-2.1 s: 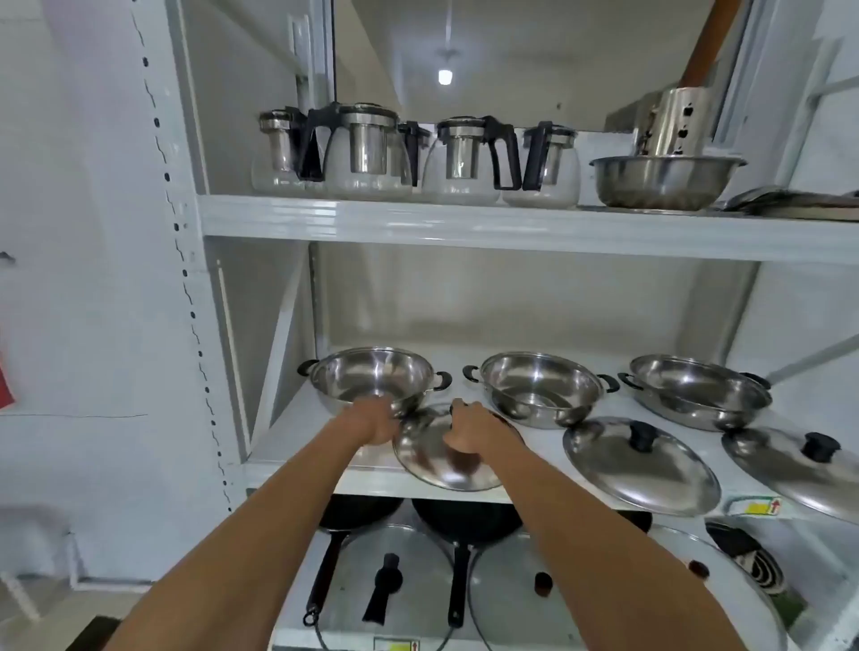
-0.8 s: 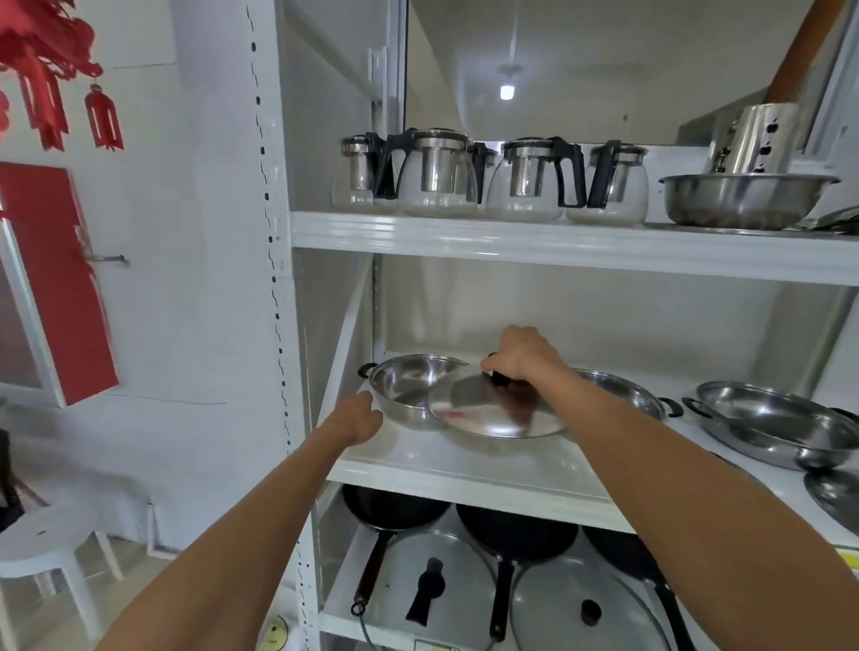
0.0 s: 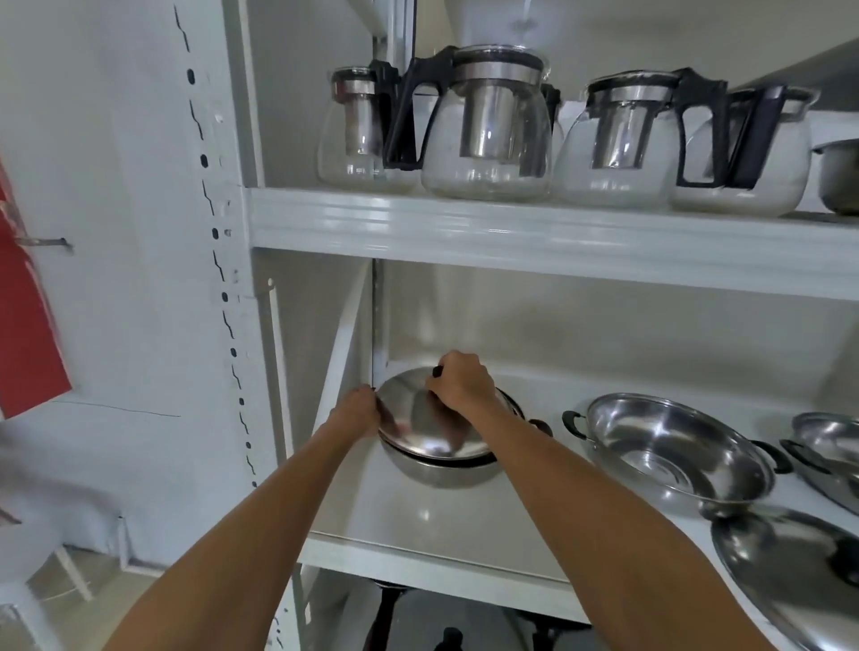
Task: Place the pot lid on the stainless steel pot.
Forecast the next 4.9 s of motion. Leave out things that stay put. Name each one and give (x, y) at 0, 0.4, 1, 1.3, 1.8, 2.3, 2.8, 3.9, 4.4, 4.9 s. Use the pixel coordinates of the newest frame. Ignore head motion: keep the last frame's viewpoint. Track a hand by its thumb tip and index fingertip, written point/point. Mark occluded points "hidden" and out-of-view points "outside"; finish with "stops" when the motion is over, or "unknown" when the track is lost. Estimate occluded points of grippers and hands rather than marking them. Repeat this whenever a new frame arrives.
stainless steel lid with black knob: (439, 415) (452, 428) (443, 418) stops
stainless steel lid with black knob: (803, 575) (803, 575) (803, 575) (803, 575) (855, 615) outside outside (709, 486) (688, 475) (693, 471)
left hand: (382, 417)/(371, 406) (383, 408)/(376, 403) (469, 390)/(470, 381) (577, 422)/(569, 404) (685, 503)/(679, 490) (691, 522)/(692, 522) (629, 508)/(641, 482) (596, 430)/(588, 414) (596, 445)/(588, 439) (697, 433)/(695, 425)
right hand: (432, 378)/(442, 380) (449, 397)/(464, 392) (555, 381)/(568, 390) (737, 445)/(747, 446) (856, 553)/outside outside outside (696, 447)/(714, 437) (696, 431)/(688, 427) (780, 435)/(797, 426)

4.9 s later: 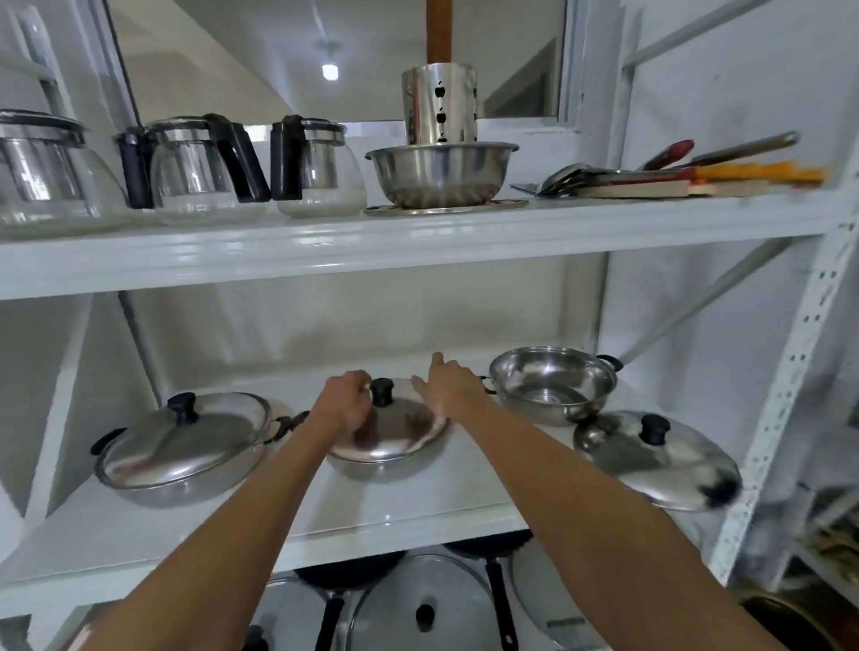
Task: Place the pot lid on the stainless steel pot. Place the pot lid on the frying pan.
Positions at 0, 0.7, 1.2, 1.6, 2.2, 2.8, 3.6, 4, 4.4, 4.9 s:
stainless steel lid with black knob: (656, 458) (647, 464) (655, 470) (615, 404) (552, 372) (561, 387) (571, 391) (579, 378) stops
left hand: (357, 389)/(370, 382) (546, 395)/(547, 399) (524, 396)/(521, 397) (498, 403)/(495, 395) (485, 374)/(486, 375) (475, 378)/(478, 368) (478, 395)/(477, 386) (374, 520)/(380, 489) outside outside
right hand: (417, 374)/(441, 364) (643, 428)/(653, 431) (649, 428)/(668, 432) (607, 366)/(626, 361) (552, 337)/(562, 339) (558, 358)/(573, 355) (569, 367)/(586, 355) (478, 472)/(485, 438) outside outside

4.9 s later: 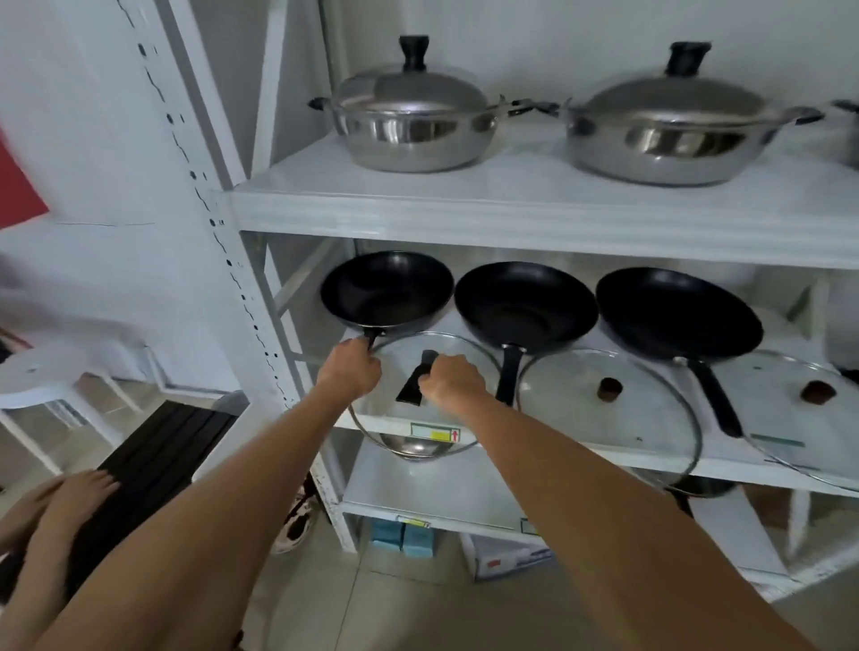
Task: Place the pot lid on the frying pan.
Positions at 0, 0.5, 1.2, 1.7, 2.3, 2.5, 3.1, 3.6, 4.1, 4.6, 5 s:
glass lid with long black handle: (427, 393) (434, 396) (428, 449) (432, 476) (439, 510) (439, 463) (402, 347) (386, 322) stops
black frying pan with dark wooden handle: (387, 289) (375, 291) (363, 302) (353, 315) (347, 329) (348, 327) (347, 319) (360, 321) stops
left hand: (369, 360)/(366, 355) (367, 359)/(368, 331) (356, 382)/(353, 345) (344, 404)/(342, 366) (330, 435)/(334, 396) (331, 430)/(331, 407) (350, 430)/(344, 406) (348, 430)/(348, 383) (342, 431)/(348, 382) stops
right hand: (427, 378)/(438, 374) (411, 374)/(410, 380) (393, 426)/(405, 430) (401, 460)/(404, 465) (416, 490)/(412, 499) (410, 434)/(415, 449) (381, 321)/(381, 326) (370, 298)/(371, 296) (372, 296)/(373, 299) (367, 298)/(375, 297) (365, 296)/(372, 296)

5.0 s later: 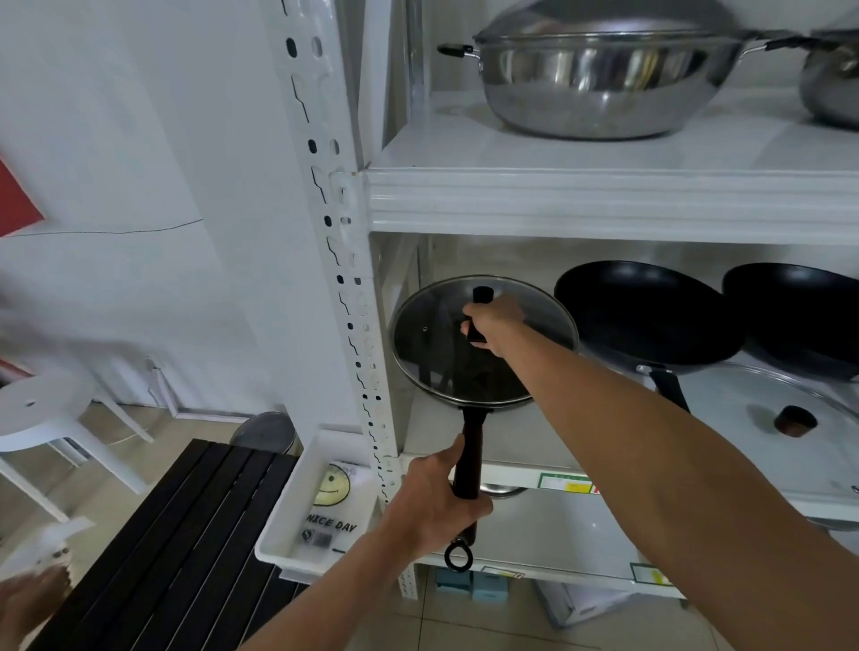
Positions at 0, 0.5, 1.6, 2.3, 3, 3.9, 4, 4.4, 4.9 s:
glass lid with brown knob: (785, 432) (785, 432) (789, 455) (807, 480) outside outside outside outside outside
black frying pan with black handle: (648, 313) (648, 313) (667, 314) (678, 320) (676, 320) (681, 321) (683, 321) (690, 322) (704, 332)
left hand: (489, 500)/(475, 430) (498, 497)/(471, 423) (688, 398)/(698, 421) (716, 411)/(724, 434) (715, 410)/(719, 430) (707, 410)/(712, 429) (710, 411)/(714, 431) (711, 412)/(722, 438) (724, 435)/(737, 459)
right hand: (469, 311)/(475, 310) (556, 310)/(547, 345) (776, 406)/(788, 390) (796, 431)/(785, 419) (842, 473)/(853, 479) outside outside outside outside

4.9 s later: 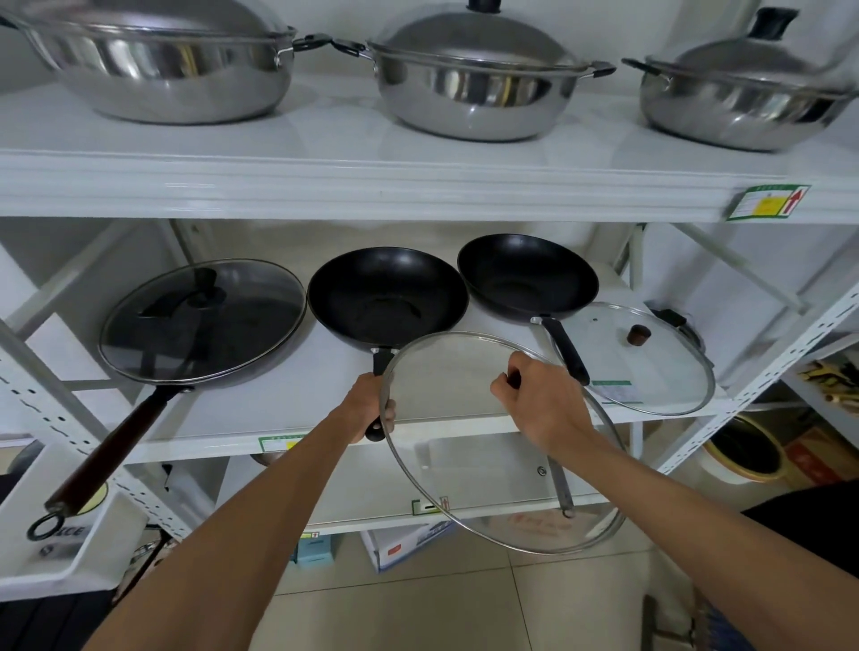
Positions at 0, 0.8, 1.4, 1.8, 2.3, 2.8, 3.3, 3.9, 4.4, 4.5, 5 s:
glass lid with long black handle: (203, 319) (203, 319) (203, 319) (203, 319) (203, 319) (200, 319) (208, 316) (242, 306) stops
glass lid with brown knob: (505, 440) (449, 341) (405, 313) (400, 309) stops
black frying pan with dark wooden handle: (204, 325) (204, 325) (204, 325) (204, 325) (204, 325) (200, 324) (208, 321) (243, 314) stops
black frying pan with black handle: (388, 297) (381, 305) (393, 309) (392, 309) (397, 311) stops
left hand: (388, 381)/(387, 399) (392, 392)/(397, 420) (392, 400)/(392, 416) (392, 395)/(392, 410) (285, 353)/(276, 360) (177, 433)/(155, 445) (176, 428)/(152, 440) (318, 452)/(266, 423) (602, 363)/(561, 362) (594, 354)/(557, 361) (580, 338)/(586, 352)
right hand: (502, 375)/(517, 391) (443, 290)/(450, 296) (393, 278)/(408, 278) (386, 272)/(401, 274) (381, 301)/(399, 267) (358, 395)/(385, 336) (407, 414)/(402, 347) (531, 422)/(540, 377) (669, 360)/(680, 330) (669, 360)/(677, 333) (629, 334)/(639, 326)

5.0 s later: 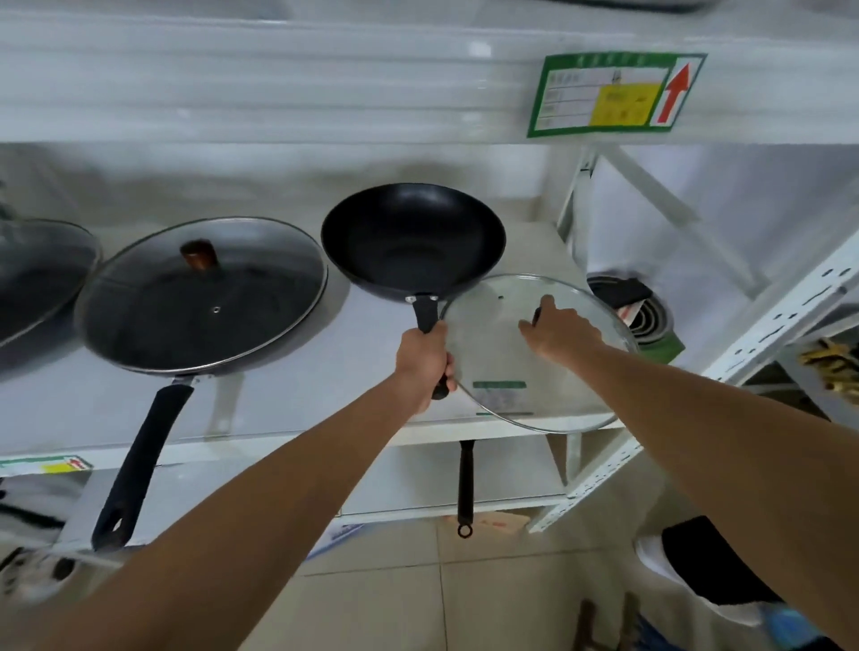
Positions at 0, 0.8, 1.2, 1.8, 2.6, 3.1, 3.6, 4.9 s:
glass lid with brown knob: (540, 352) (552, 382) (571, 405) (546, 319) (470, 286) (461, 283) (466, 283) (440, 289)
black frying pan with black handle: (413, 239) (413, 238) (410, 241) (437, 273) (462, 287) (459, 285) (468, 286) (456, 292)
left hand: (439, 328)/(445, 348) (435, 322)/(438, 347) (422, 329)/(422, 350) (469, 386)/(472, 414) (490, 406)/(492, 423) (491, 404)/(492, 421) (494, 403)/(494, 434) (158, 515)/(152, 491)
right hand: (526, 319)/(546, 307) (544, 338)/(555, 338) (565, 352)/(582, 355) (540, 259)/(563, 260) (454, 242)/(473, 240) (439, 248)/(461, 228) (450, 271)/(481, 228) (495, 451)/(526, 435)

